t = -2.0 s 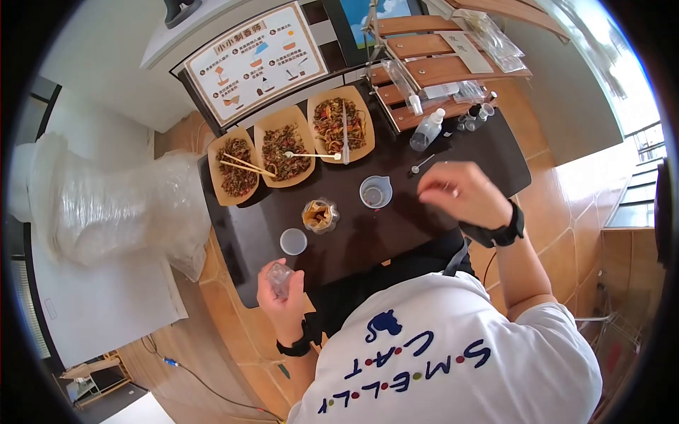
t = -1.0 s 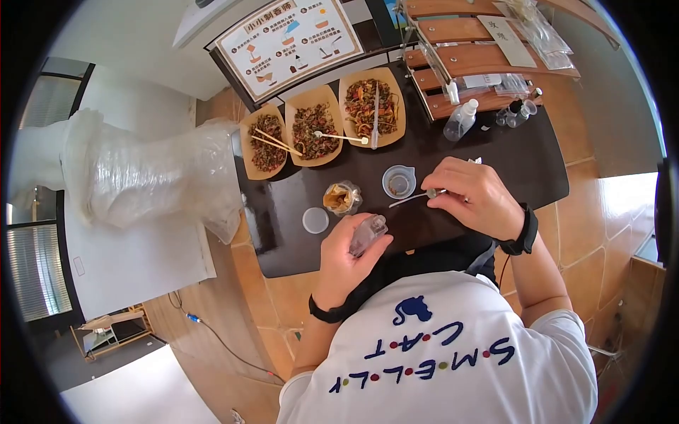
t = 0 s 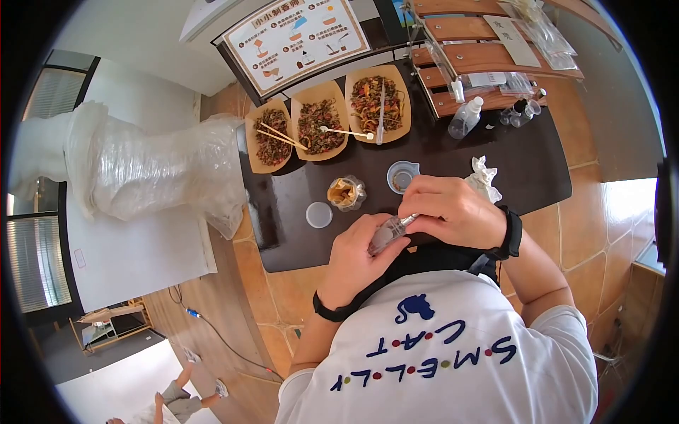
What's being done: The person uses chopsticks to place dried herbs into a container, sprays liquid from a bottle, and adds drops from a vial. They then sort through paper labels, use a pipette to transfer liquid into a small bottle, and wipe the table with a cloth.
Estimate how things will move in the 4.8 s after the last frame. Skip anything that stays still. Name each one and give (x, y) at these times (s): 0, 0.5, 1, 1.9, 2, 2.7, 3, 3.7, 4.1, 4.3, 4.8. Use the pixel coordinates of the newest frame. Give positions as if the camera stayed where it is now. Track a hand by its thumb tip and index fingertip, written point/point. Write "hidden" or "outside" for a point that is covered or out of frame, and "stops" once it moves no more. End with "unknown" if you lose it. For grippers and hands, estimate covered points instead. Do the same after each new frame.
small clear glass perfume bottle: (385, 235) (387, 232) (387, 233) (415, 231) (460, 184) (487, 134) (487, 132) (483, 125) stops
silver spray nozzle with dip tube: (408, 220) (409, 216) (404, 219) (456, 220) (504, 177) hidden hidden hidden (492, 113) stops
round translucent plastic lid: (318, 215) (318, 215) (318, 215) (318, 215) (318, 215) (319, 215) (318, 215) (316, 213) (312, 210) (383, 188) (409, 176)
left hand: (404, 241)/(389, 218) (406, 238)/(392, 215) (405, 240)/(391, 217) (391, 265)/(323, 201) (343, 254)/(273, 208) (331, 225)/(294, 201) (327, 224)/(295, 202) (325, 223)/(299, 203) (329, 225)/(285, 201) (389, 205)/(358, 163) (414, 193)/(408, 155)
right hand: (413, 228)/(410, 215) (407, 233)/(414, 214) (400, 230)/(404, 211) (442, 246)/(439, 215) (483, 194)/(489, 166) (488, 141)/(492, 122) (500, 139)/(499, 113) (494, 118)/(496, 112) (509, 129)/(515, 107) (477, 157)/(476, 135) (477, 173)/(477, 162)

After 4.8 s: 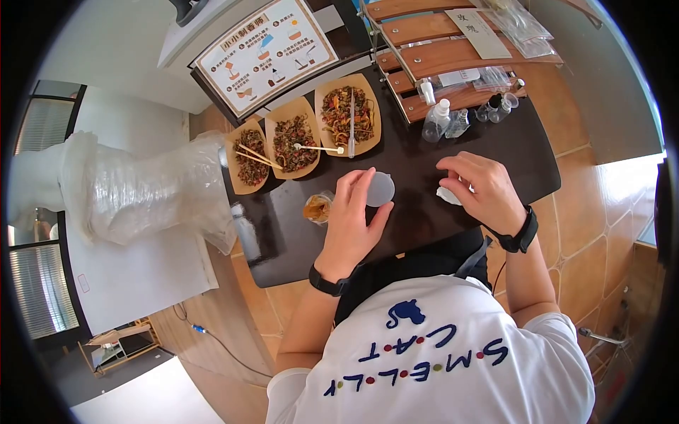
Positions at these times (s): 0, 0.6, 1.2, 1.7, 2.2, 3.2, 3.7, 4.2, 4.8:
round translucent plastic lid: (379, 189) (377, 189) (348, 192) (294, 232) stops
brown filter paper with herbs: (315, 209) (315, 209) (315, 209) (315, 209) (315, 211) (326, 191) (380, 186) (377, 191) (375, 190)
left hand: (386, 205)/(373, 168) (386, 206)/(372, 172) (361, 207)/(331, 176) (305, 238)/(276, 226) (311, 233)/(269, 221) (329, 221)/(297, 199) (330, 220)/(303, 201) (331, 221)/(302, 201) (335, 224)/(306, 203)
right hand: (447, 180)/(446, 168) (445, 187)/(443, 176) (439, 190)/(439, 180) (401, 207)/(398, 196) (326, 221)/(301, 204) (316, 183)/(315, 183) (375, 175)/(374, 175) (369, 187)/(364, 173) (373, 194)/(367, 179)

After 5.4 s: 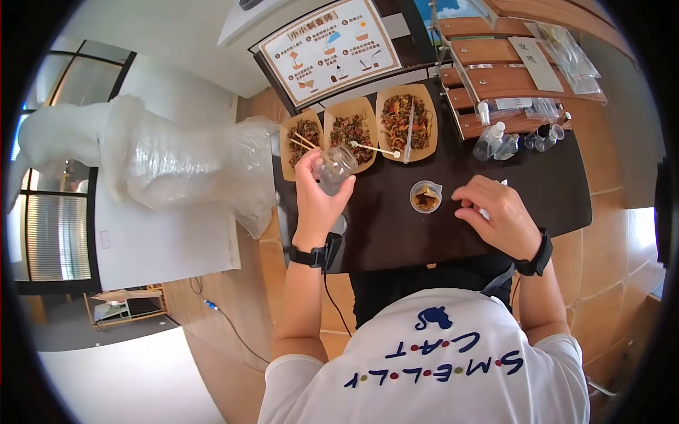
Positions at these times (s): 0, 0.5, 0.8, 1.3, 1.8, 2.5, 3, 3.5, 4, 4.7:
small clear ribbed jar: (335, 169) (362, 120) (363, 120) (347, 199) (372, 210) stops
left hand: (350, 179)/(319, 151) (352, 136)/(346, 98) (353, 134)/(341, 95) (356, 213)/(323, 191) (388, 226)/(358, 202) (335, 185)/(327, 173) (293, 182)/(277, 182) (291, 173)/(288, 168) (338, 226)/(296, 207) (286, 173)/(285, 166)
right hand: (462, 214)/(462, 200) (497, 225)/(499, 215) (494, 226)/(495, 217) (477, 228)/(477, 219) (461, 231)/(460, 221) (473, 230)/(472, 220) (475, 228)/(476, 219) (474, 230)/(475, 221) (470, 227)/(470, 218) (476, 231)/(476, 222)

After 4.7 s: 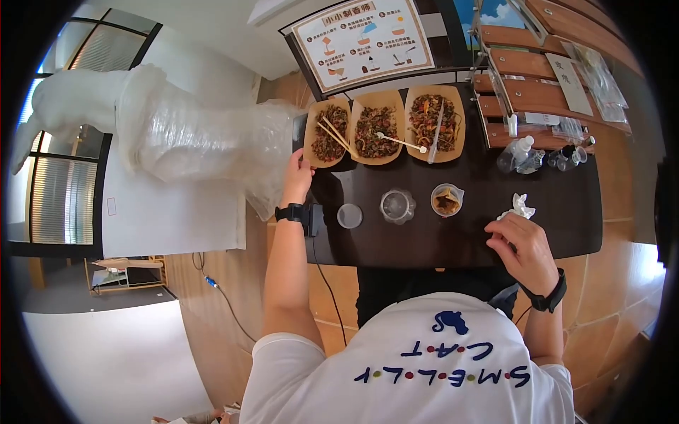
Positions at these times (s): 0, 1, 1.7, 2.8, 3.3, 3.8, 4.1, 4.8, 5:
round translucent plastic lid: (349, 216) (349, 216) (392, 203) (369, 200) stops
brown filter paper with herbs: (447, 201) (447, 201) (447, 201) (447, 201) (417, 221) (395, 237) stops
small plastic measuring cup: (447, 200) (447, 200) (447, 200) (447, 200) (418, 222) (396, 237) stops
crumpled white tissue: (520, 207) (520, 207) (520, 207) (492, 215) (461, 179) (433, 181) (426, 203) (435, 223) (436, 228)
left hand: (306, 159)/(305, 151) (374, 229)/(338, 193) (403, 216)/(379, 175) (449, 232)/(424, 177) (426, 235)/(406, 194) (405, 248)/(382, 214) (408, 247)/(386, 217) (408, 244)/(391, 220) (409, 245)/(391, 221)
right hand: (493, 241)/(495, 232) (492, 236)/(494, 226) (484, 238)/(485, 230) (502, 217)/(502, 209) (473, 182)/(471, 176) (441, 192)/(440, 189) (432, 209)/(430, 206) (444, 229)/(438, 219) (446, 238)/(439, 231)

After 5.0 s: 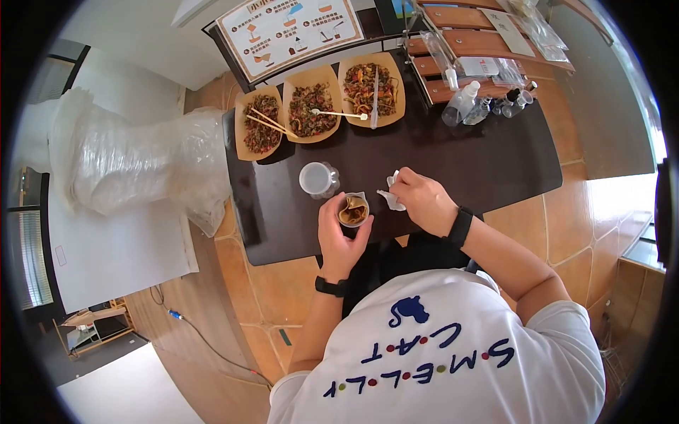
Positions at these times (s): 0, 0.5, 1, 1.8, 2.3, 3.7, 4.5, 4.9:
brown filter paper with herbs: (352, 211) (353, 212) (353, 211) (346, 216) (349, 214) hidden (387, 198) (384, 193)
small plastic measuring cup: (353, 211) (354, 212) (354, 211) (347, 216) (351, 215) hidden (385, 197) (382, 191)
crumpled white tissue: (392, 195) (426, 182) (437, 176) (383, 215) (479, 191) (429, 219) (417, 178) (417, 178)
right hand: (406, 202)/(397, 196) (435, 192)/(432, 186) (448, 183)/(442, 175) (394, 221)/(388, 217) (487, 198)/(485, 191) (444, 227)/(435, 224) (405, 202)/(406, 192) (400, 180)/(403, 179)

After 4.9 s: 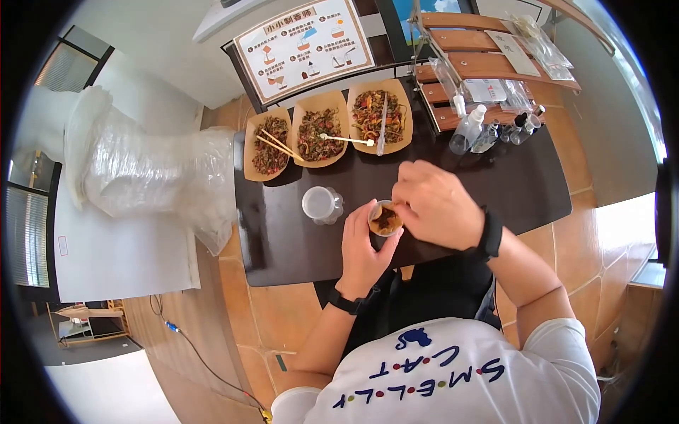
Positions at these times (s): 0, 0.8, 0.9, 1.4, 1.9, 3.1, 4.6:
brown filter paper with herbs: (386, 219) (377, 205) (365, 191) (299, 139) (306, 118) (312, 116) (305, 129)
pair of wooden chopsticks: (279, 145) (279, 145) (279, 145) (279, 145) hidden hidden (301, 115)
left hand: (397, 231)/(374, 202) (326, 186)/(354, 172) (335, 175)/(362, 164) (280, 137)/(286, 127) (296, 112)/(291, 102) (312, 116)/(301, 98) (293, 119)/(288, 107)
right hand: (403, 206)/(406, 205) (376, 174)/(381, 168) (371, 163)/(374, 155) (448, 124)/(450, 95) (471, 125)/(474, 88) unknown

